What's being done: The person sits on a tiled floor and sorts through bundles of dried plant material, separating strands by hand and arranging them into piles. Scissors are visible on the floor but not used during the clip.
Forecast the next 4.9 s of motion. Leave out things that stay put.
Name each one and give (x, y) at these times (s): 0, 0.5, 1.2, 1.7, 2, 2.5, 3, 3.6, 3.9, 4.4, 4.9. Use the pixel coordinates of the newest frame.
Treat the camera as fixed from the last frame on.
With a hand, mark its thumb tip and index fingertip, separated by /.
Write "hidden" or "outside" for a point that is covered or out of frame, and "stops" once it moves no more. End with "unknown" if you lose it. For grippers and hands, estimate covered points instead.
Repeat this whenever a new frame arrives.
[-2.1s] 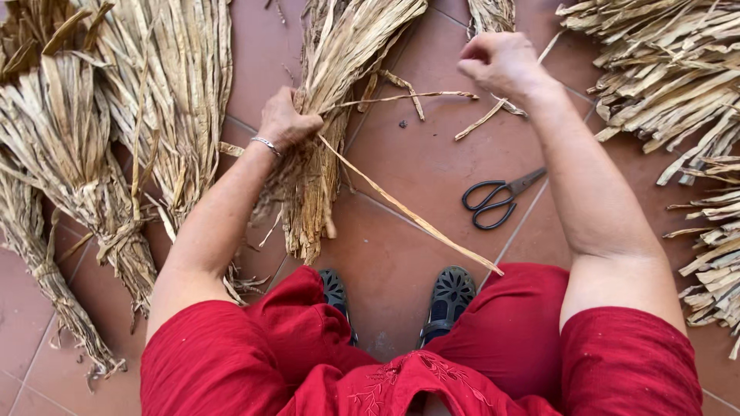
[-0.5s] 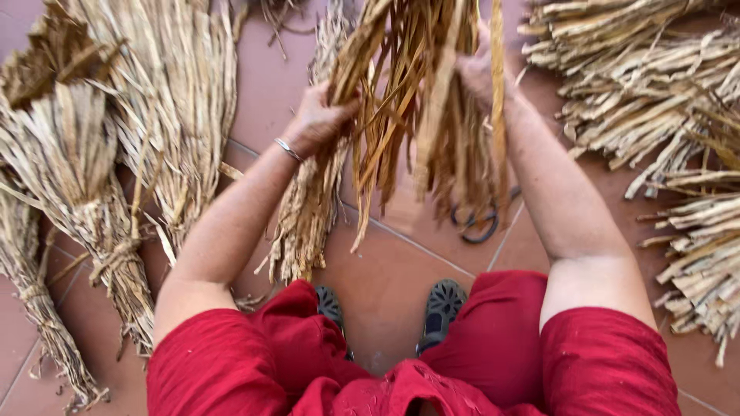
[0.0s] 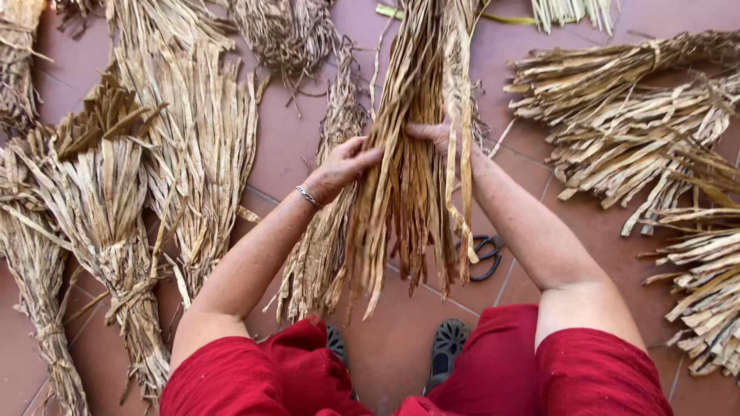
bundle of golden dried stalks: (416, 133) (365, 132) (404, 116) (433, 123) (433, 134) (425, 125) (440, 119) (459, 102) (535, 90) (634, 133) (616, 207)
slim bundle of brown dried stalks: (324, 214) (324, 214) (324, 214) (324, 214) (324, 214) (324, 214) (324, 214) (324, 214) (324, 214) (324, 214) (303, 205)
left hand: (376, 154)/(376, 152) (329, 132)/(315, 129) (386, 115)/(382, 101) (392, 157)/(389, 151) (380, 175)/(388, 161) (399, 159)/(398, 146) (369, 131)/(369, 125) (347, 93)/(349, 112) (353, 107)/(342, 88) (329, 157)/(325, 149) (295, 251)/(280, 250)
right hand: (407, 127)/(423, 104) (443, 116)/(453, 87) unknown

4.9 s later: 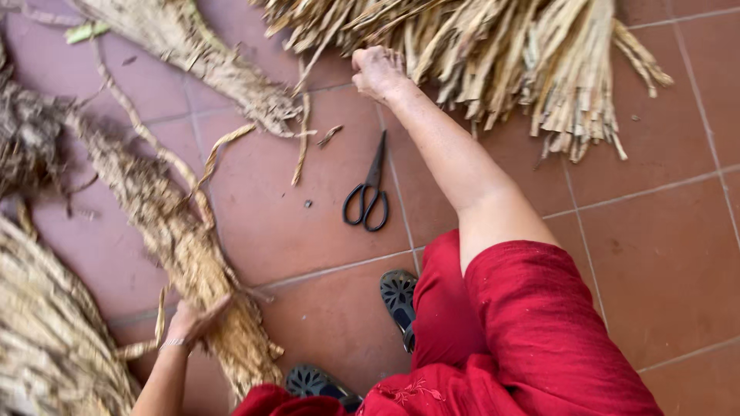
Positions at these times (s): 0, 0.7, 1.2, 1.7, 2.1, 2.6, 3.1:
slim bundle of brown dried stalks: (185, 254) (211, 225) (226, 220) (219, 206) (217, 200) (181, 256) (192, 276)
left hand: (215, 294)/(203, 298) (237, 227)/(218, 223) (255, 213)/(241, 195) (178, 207)/(179, 213) (188, 238)/(170, 233) (175, 203)/(157, 157) (214, 211)/(200, 171)
right hand: (363, 75)/(364, 67) (231, 199)/(246, 148) (232, 196)/(232, 162) (252, 166)/(245, 151) (260, 166)/(250, 145) (260, 223)/(244, 200) (223, 229)/(195, 188)

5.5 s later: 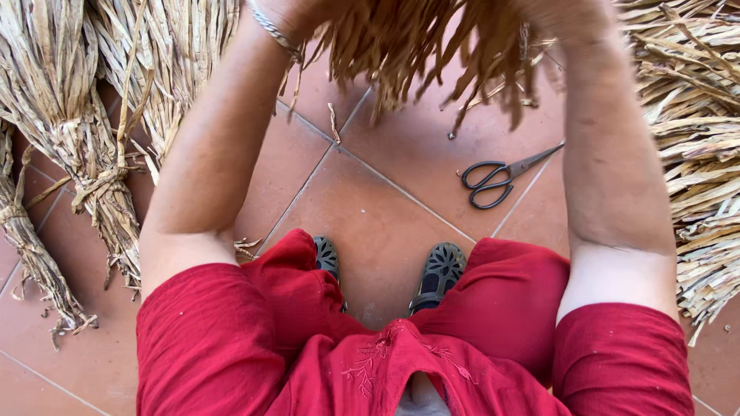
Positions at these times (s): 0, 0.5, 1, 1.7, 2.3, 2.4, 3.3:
slim bundle of brown dried stalks: (422, 40) (411, 33) (400, 42) outside outside outside outside
right hand: (463, 11)/outside (449, 26)/outside outside (428, 85)/outside (626, 241)/(645, 230) (667, 270)/(686, 260) (714, 226)/(721, 228)

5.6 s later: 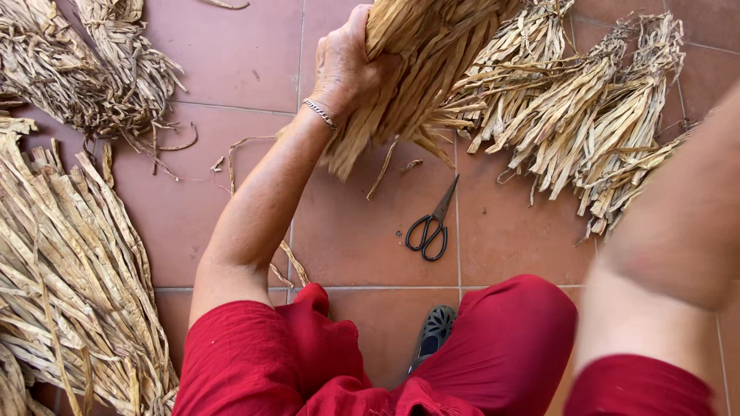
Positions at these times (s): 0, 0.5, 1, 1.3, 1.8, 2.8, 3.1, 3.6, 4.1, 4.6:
thick bundle of tan dried stalks: (422, 58) (384, 116) (366, 137) (384, 135) (383, 141) (353, 144) (344, 130) (332, 134) (380, 163) (429, 128)
left hand: (396, 56)/(376, 15) (369, 100)/(357, 66) (338, 120)/(334, 102) (354, 146)/(354, 116) (374, 111)/(324, 34) (343, 68)/(316, 43) (334, 48)/outside outside (412, 98)/(414, 14) (453, 30)/outside

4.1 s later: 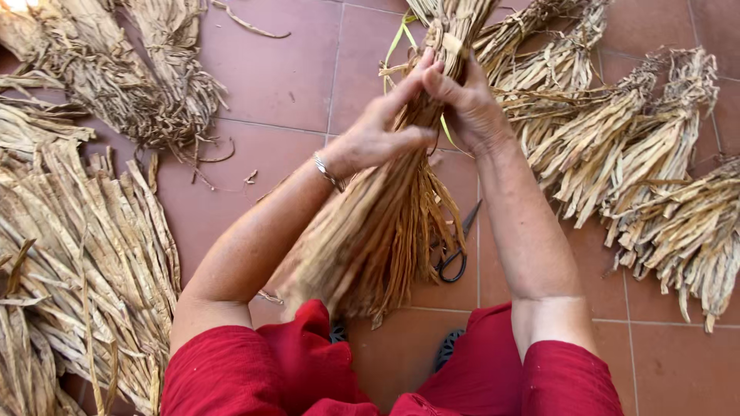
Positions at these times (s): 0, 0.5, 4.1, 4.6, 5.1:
thick bundle of tan dried stalks: (387, 179) (431, 148) hidden hidden (454, 158)
left hand: (422, 125)/(424, 52) (457, 65)/(437, 12) unknown
right hand: (432, 84)/(437, 33) (494, 62)/(494, 38) unknown

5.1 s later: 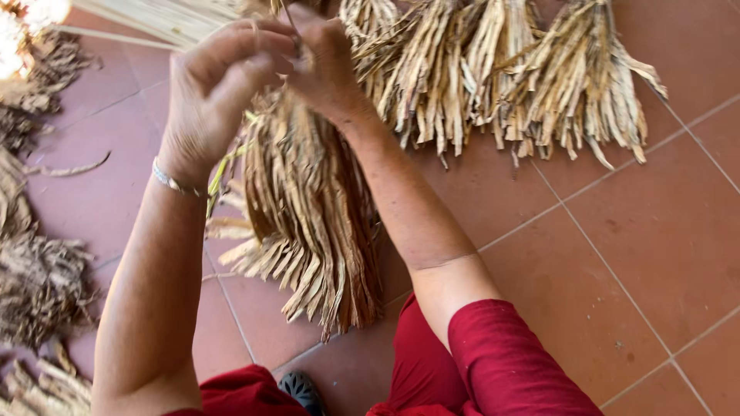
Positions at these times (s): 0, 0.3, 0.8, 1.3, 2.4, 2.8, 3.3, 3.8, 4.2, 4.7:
thick bundle of tan dried stalks: (306, 185) (300, 174) (284, 165) hidden (295, 206) (225, 249) (178, 200) stops
small bundle of pale dried stalks: hidden hidden hidden hidden hidden (178, 288) (168, 306) (139, 278) stops
small bundle of tan dried stalks: hidden hidden hidden hidden hidden (332, 147) (344, 163) (291, 171) (286, 165) (407, 101)
left hand: (263, 61)/(278, 44) (207, 67)/(216, 54) (124, 75)/(162, 89) (255, 172)/(251, 163) (271, 222)/(242, 189) (181, 267)/(163, 251) (151, 241)/(112, 232) (278, 210)/(277, 203) (268, 200)/(271, 195) (279, 259)/(242, 208)
right hand: (252, 44)/(264, 32) (222, 68)/(241, 55) (265, 38)/(257, 41) unknown

